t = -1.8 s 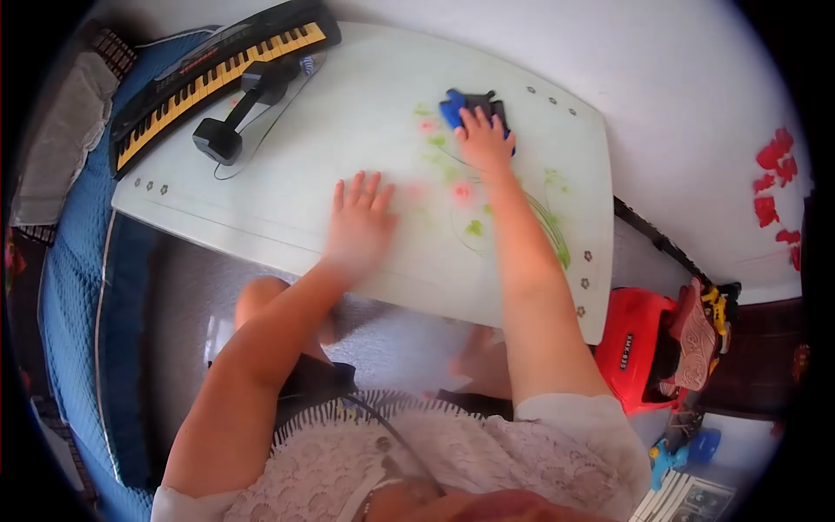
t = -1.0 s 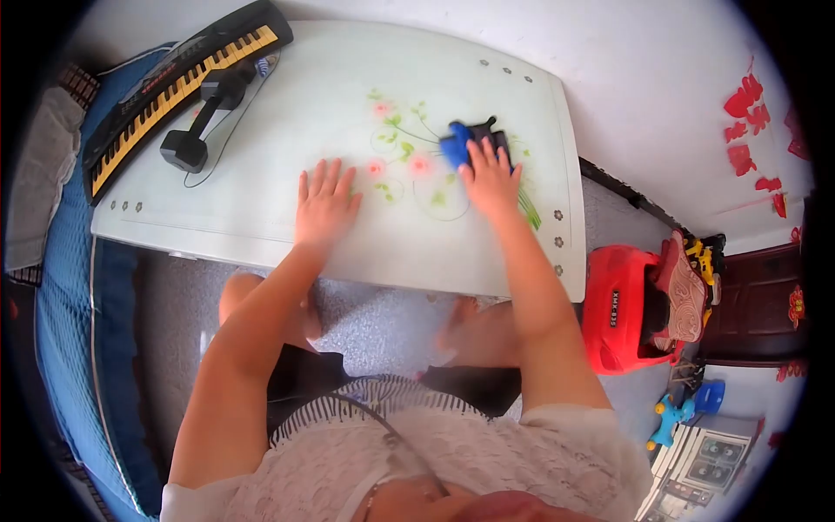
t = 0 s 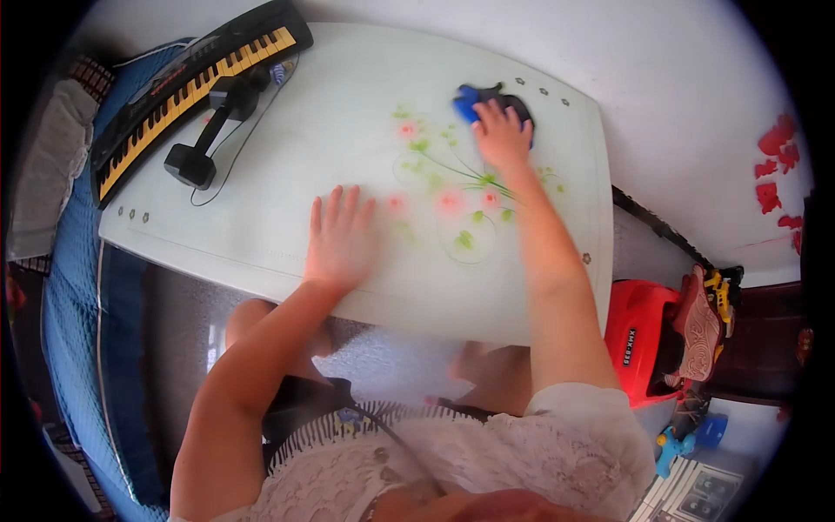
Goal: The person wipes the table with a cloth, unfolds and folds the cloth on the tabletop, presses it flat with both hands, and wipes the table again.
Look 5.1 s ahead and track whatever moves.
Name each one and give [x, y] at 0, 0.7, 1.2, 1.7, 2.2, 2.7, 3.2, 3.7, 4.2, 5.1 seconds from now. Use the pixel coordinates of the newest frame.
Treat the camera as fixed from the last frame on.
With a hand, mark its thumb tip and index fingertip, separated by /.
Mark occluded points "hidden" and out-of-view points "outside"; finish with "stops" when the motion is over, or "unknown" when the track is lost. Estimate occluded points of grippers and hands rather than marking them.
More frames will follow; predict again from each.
blue and dark gray cloth: [494, 112] [486, 221] [508, 114] [419, 211] [435, 248] [476, 416] [445, 335] [422, 281] stops
left hand: [372, 232]/[368, 201] [364, 231]/[364, 201] [366, 228]/[366, 200] [367, 229]/[361, 201] [399, 262]/[399, 228] [492, 436]/[511, 348] [399, 314]/[419, 254] [344, 324]/[345, 310] [347, 292]/[352, 272] [319, 222]/[322, 211]
right hand: [477, 125]/[480, 106] [483, 254]/[483, 224] [483, 117]/[492, 102] [409, 261]/[402, 229] [451, 275]/[460, 258] [585, 347]/[565, 323] [565, 330]/[574, 290] [470, 342]/[461, 322] [496, 303]/[500, 288] [512, 293]/[511, 281]

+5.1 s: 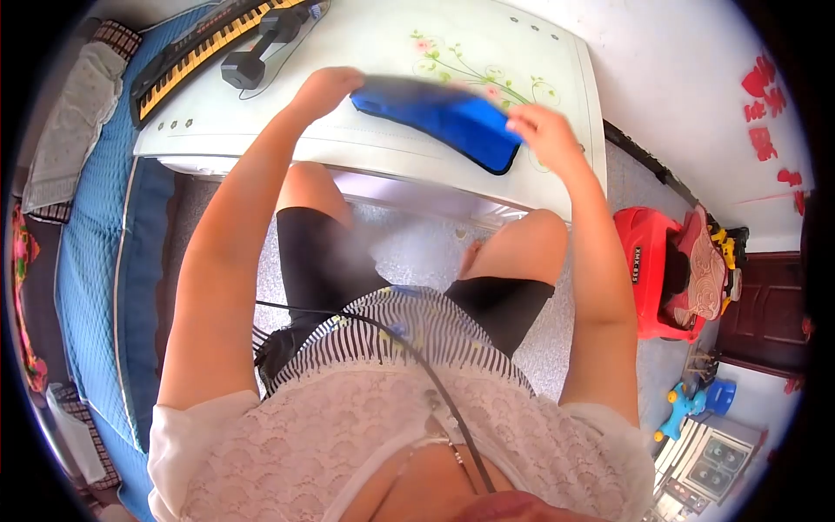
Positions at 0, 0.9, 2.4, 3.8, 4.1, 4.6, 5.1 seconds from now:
blue and dark gray cloth: [437, 115] [508, 136] [496, 106] [445, 147] [445, 147] [401, 141] [405, 129]
left hand: [360, 80]/[361, 79] [313, 34]/[323, 32] [355, 41]/[361, 18] [352, 132]/[347, 126] [366, 151]/[346, 146] [345, 141]/[340, 139] [403, 148]/[400, 120]
right hand: [510, 123]/[509, 118] [582, 122]/[577, 109] [655, 93]/[653, 93] [534, 155]/[543, 156] [517, 166]/[529, 164] [413, 108]/[417, 100] [416, 155]/[414, 128]

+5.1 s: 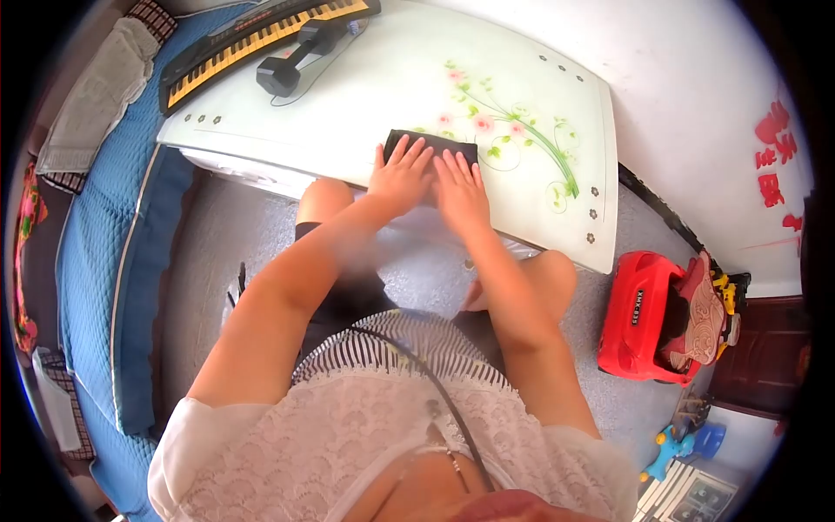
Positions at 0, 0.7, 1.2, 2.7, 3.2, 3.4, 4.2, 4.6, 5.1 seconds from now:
blue and dark gray cloth: [431, 159] [460, 93] [468, 59] [455, 157] [498, 166] [492, 167] [498, 116] [504, 89] [499, 98]
left hand: [426, 177]/[427, 149] [456, 96]/[457, 78] [466, 61]/[466, 47] [406, 151]/[404, 140] [417, 161]/[406, 142] [444, 147]/[451, 126] [487, 114]/[486, 94] [493, 84]/[493, 68] [487, 94]/[489, 77]
right hand: [439, 185]/[440, 158] [463, 100]/[467, 83] [471, 64]/[475, 52] [428, 157]/[441, 150] [567, 168]/[576, 163] [538, 169]/[547, 153] [498, 118]/[509, 102] [503, 86]/[513, 74] unknown

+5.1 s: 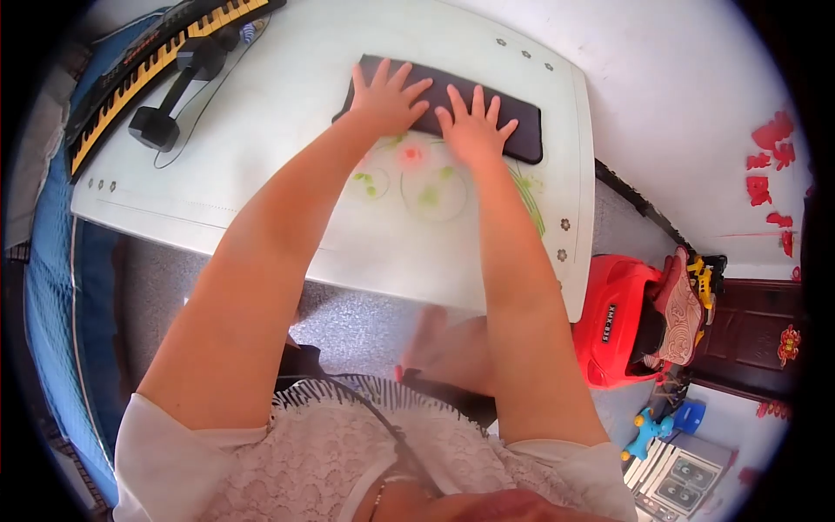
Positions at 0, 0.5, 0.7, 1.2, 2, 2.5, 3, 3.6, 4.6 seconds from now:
blue and dark gray cloth: [440, 107] [409, 216] [401, 252] [409, 243] [405, 250] outside outside outside [419, 164]
left hand: [421, 105]/[425, 80] [382, 229]/[387, 190] [372, 266]/[380, 226] [381, 240]/[374, 199] [372, 260]/[370, 215] unknown

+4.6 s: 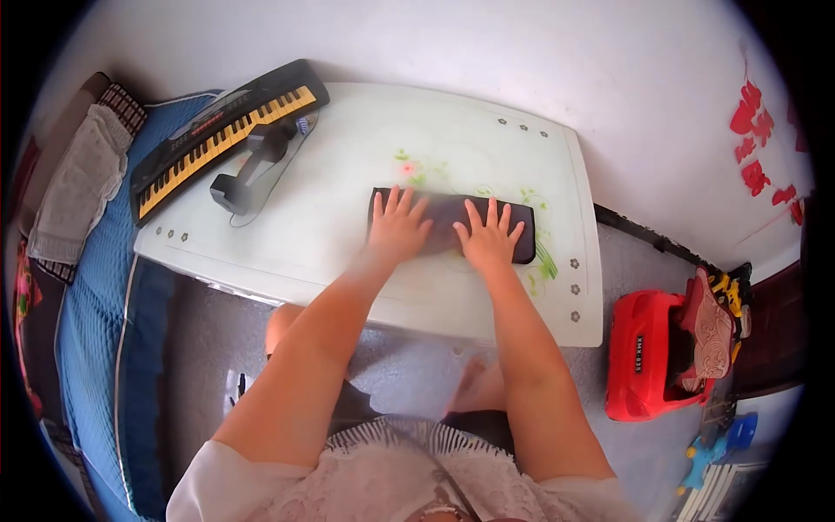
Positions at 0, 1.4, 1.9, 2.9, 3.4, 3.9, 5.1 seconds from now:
blue and dark gray cloth: [447, 224] [441, 247] [444, 213] [472, 314] [515, 268] [530, 229] [512, 316]
left hand: [427, 222]/[423, 196] [418, 243]/[416, 215] [424, 212]/[420, 189] [440, 301]/[442, 270] [486, 259]/[487, 231] [505, 225]/[504, 201] [481, 305]/[487, 276]
right hand: [458, 226]/[471, 202] [452, 251]/[468, 225] unknown

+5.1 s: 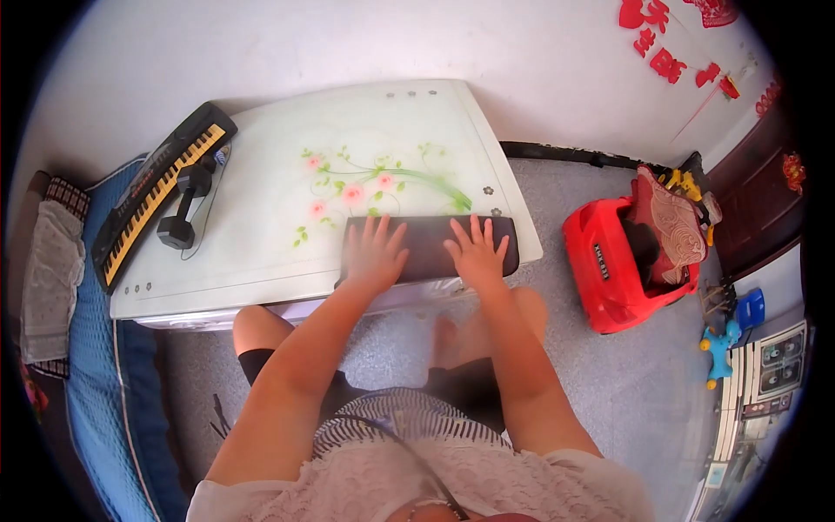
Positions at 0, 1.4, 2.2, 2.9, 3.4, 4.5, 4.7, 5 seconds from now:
blue and dark gray cloth: [429, 248] [379, 244] [301, 221] [291, 178] [308, 204] [337, 237] [336, 219] [334, 195]
left hand: [404, 252]/[401, 225] [360, 248]/[355, 224] [280, 227]/[271, 208] [275, 181]/[267, 168] unknown
right hand: [447, 245]/[455, 221] [401, 244]/[410, 215] [313, 216]/[317, 191] [302, 170]/[306, 152] [322, 200]/[324, 178] [352, 236]/[357, 208] unknown

